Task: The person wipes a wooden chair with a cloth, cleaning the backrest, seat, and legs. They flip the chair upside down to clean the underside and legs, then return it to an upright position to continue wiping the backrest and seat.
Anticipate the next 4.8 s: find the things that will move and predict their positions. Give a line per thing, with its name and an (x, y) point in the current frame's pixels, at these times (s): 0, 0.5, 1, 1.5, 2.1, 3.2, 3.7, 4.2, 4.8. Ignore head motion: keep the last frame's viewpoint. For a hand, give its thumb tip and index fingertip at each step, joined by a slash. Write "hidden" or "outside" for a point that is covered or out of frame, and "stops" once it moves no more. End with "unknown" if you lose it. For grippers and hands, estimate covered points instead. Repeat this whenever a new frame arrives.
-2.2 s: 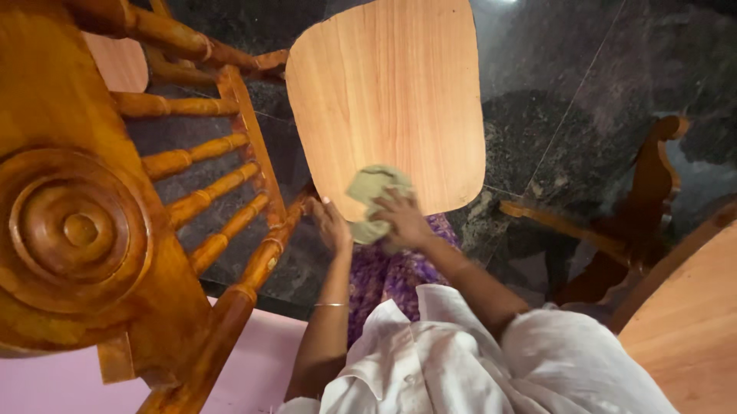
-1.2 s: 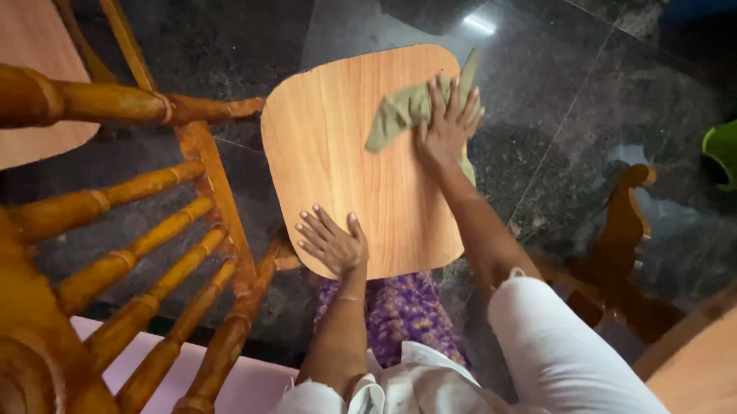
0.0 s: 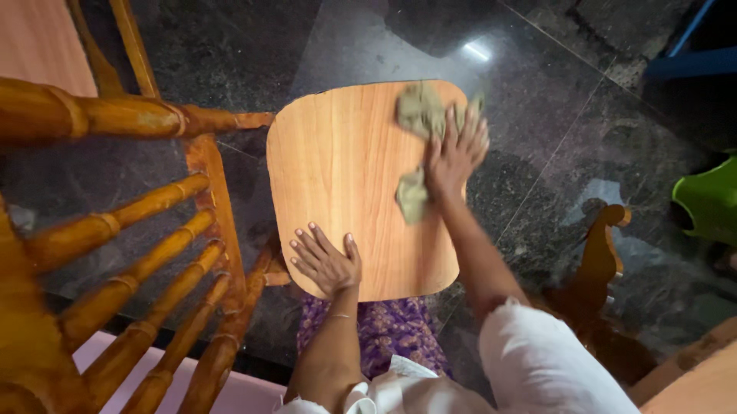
olive green cloth: (428, 132) (423, 201) (419, 99) (366, 190) (287, 104) (289, 160) (335, 270) (447, 252) (455, 156)
left hand: (348, 235)/(310, 224) (349, 233)/(311, 224) (351, 234)/(312, 226) (353, 229)/(314, 220) (349, 222)/(312, 211) (335, 231)/(302, 219) (318, 295)/(306, 274) (376, 251)/(360, 229) (373, 246)/(355, 222)
right hand: (437, 134)/(455, 109) (423, 197)/(436, 173) (438, 48)/(447, 59) (356, 213)/(358, 183) (251, 139)/(236, 105) (287, 206)/(270, 182) (343, 311)/(329, 302) (416, 278)/(425, 258) (415, 165)/(432, 137)

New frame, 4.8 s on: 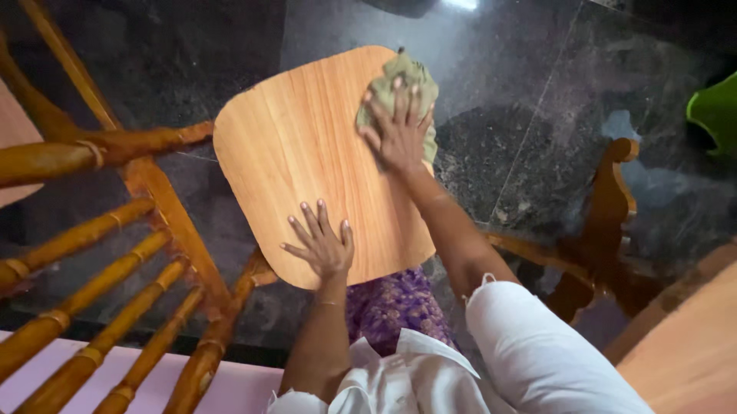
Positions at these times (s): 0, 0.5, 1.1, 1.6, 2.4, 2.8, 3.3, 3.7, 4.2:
wooden spindle-back chair: (282, 184) (282, 184) (283, 182) (245, 192) (240, 196) (231, 190) (239, 218) (247, 220) (264, 221)
olive green cloth: (400, 106) (425, 160) (432, 212) (393, 216) (374, 258) (366, 260) (374, 266) (383, 270) (391, 296)
left hand: (345, 222)/(319, 202) (345, 219)/(320, 199) (254, 220)/(209, 206) (160, 261)/(100, 250) (340, 313)/(316, 258) (329, 307)/(308, 268) (140, 253)/(85, 242) (28, 202)/outside outside/(3, 161)
right hand: (360, 127)/(371, 93) (409, 157)/(420, 147) (415, 206)/(425, 194) (376, 214)/(389, 201) (356, 255)/(377, 246) (350, 259)/(368, 245) (354, 258)/(371, 243) (366, 265)/(387, 252) (378, 287)/(396, 277)

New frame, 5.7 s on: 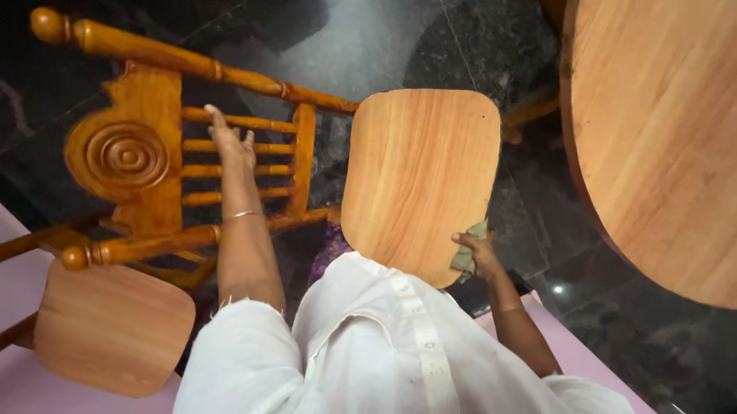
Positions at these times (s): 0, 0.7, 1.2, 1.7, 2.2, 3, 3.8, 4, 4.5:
wooden spindle-back chair: (375, 175) (342, 132) (333, 116) (347, 112) (351, 106) (345, 115) stops
olive green cloth: (470, 251) (371, 236) (336, 209) (329, 198) (327, 193) (381, 105) (359, 178) (372, 165) (395, 127)
left hand: (209, 108)/(211, 121) (392, 185)/(369, 166) (356, 152)/(340, 141) (349, 136)/(338, 133) (345, 132)/(339, 133) (348, 140)/(340, 135) stops
right hand: (454, 236)/(455, 231) (368, 197)/(380, 186) (326, 163)/(349, 159) (322, 152)/(348, 148) (321, 147)/(348, 143) (376, 122)/(384, 98) (339, 201)/(339, 182) (365, 186)/(359, 169) (380, 145)/(405, 135)

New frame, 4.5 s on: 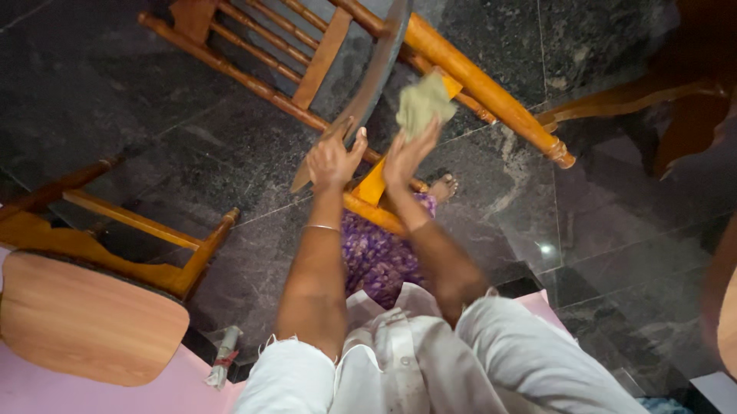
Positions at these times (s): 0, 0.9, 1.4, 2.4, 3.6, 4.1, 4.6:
wooden spindle-back chair: (366, 92) (360, 91) (358, 93) (359, 109) (327, 98) (323, 87) (328, 82)
olive green cloth: (424, 106) (383, 158) (384, 218) (452, 242) (412, 158) (381, 55) (504, 127)
left hand: (364, 130)/(348, 118) (358, 128)/(343, 113) (357, 129)/(343, 113) (349, 130)/(334, 117) (335, 118)/(310, 107) (326, 104)/(304, 99) (328, 99)/(308, 101)
right hand: (402, 129)/(437, 118) (380, 156)/(377, 154) (348, 236)/(386, 205) (442, 241)/(443, 233) (414, 171)/(424, 149) (374, 63)/(391, 41) (509, 124)/(513, 121)

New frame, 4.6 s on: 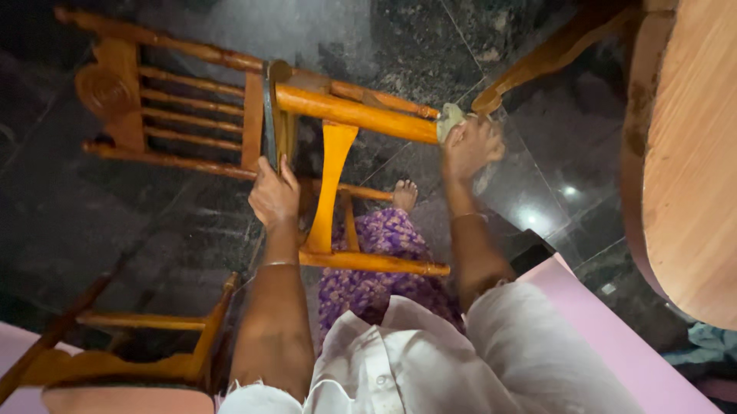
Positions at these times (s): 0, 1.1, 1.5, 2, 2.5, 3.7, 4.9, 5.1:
wooden spindle-back chair: (280, 144) (287, 138) (286, 139) (277, 144) (279, 144) (283, 153) stops
olive green cloth: (458, 129) (483, 119) (491, 135) (447, 113) (325, 77) (345, 81) hidden hidden
left hand: (284, 158)/(268, 165) (347, 171)/(313, 149) (335, 179)/(310, 161) (333, 181)/(308, 166) (334, 185)/(309, 169) (341, 184)/(324, 177) (348, 175)/(329, 171) (345, 172)/(327, 170)
right hand: (461, 125)/(466, 120) (472, 119)/(489, 112) (515, 111)/(513, 124) (432, 112)/(449, 103) (324, 108)/(322, 79) (370, 92)/(352, 86) (367, 138)/(373, 125) (338, 123)/(341, 113)

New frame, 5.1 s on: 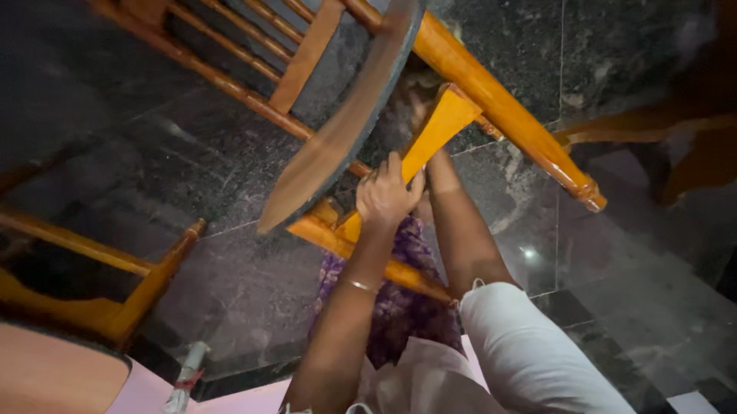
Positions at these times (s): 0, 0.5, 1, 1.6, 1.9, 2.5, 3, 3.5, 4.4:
wooden spindle-back chair: (349, 121) (337, 121) (331, 124) (331, 119) (330, 110) (331, 114) (335, 117) (334, 118) (337, 131)
olive green cloth: hidden hidden hidden (474, 77) (477, 77) (458, 50) hidden hidden (389, 230)
left hand: (419, 167)/(395, 156) (417, 155)/(393, 147) (411, 162)/(390, 153) (398, 160)/(376, 153) (398, 157)/(375, 150) (401, 153)/(384, 138) (406, 151)/(385, 142) (408, 148)/(387, 134) (411, 161)/(388, 157)
right hand: (410, 86)/(417, 73) (407, 71)/(409, 60) (416, 46)/(414, 38) (434, 95)/(431, 89) (432, 92)/(428, 86) (412, 43)/(406, 46) (405, 37)/(395, 42) (422, 103)/(393, 104) (379, 232)/(370, 220)

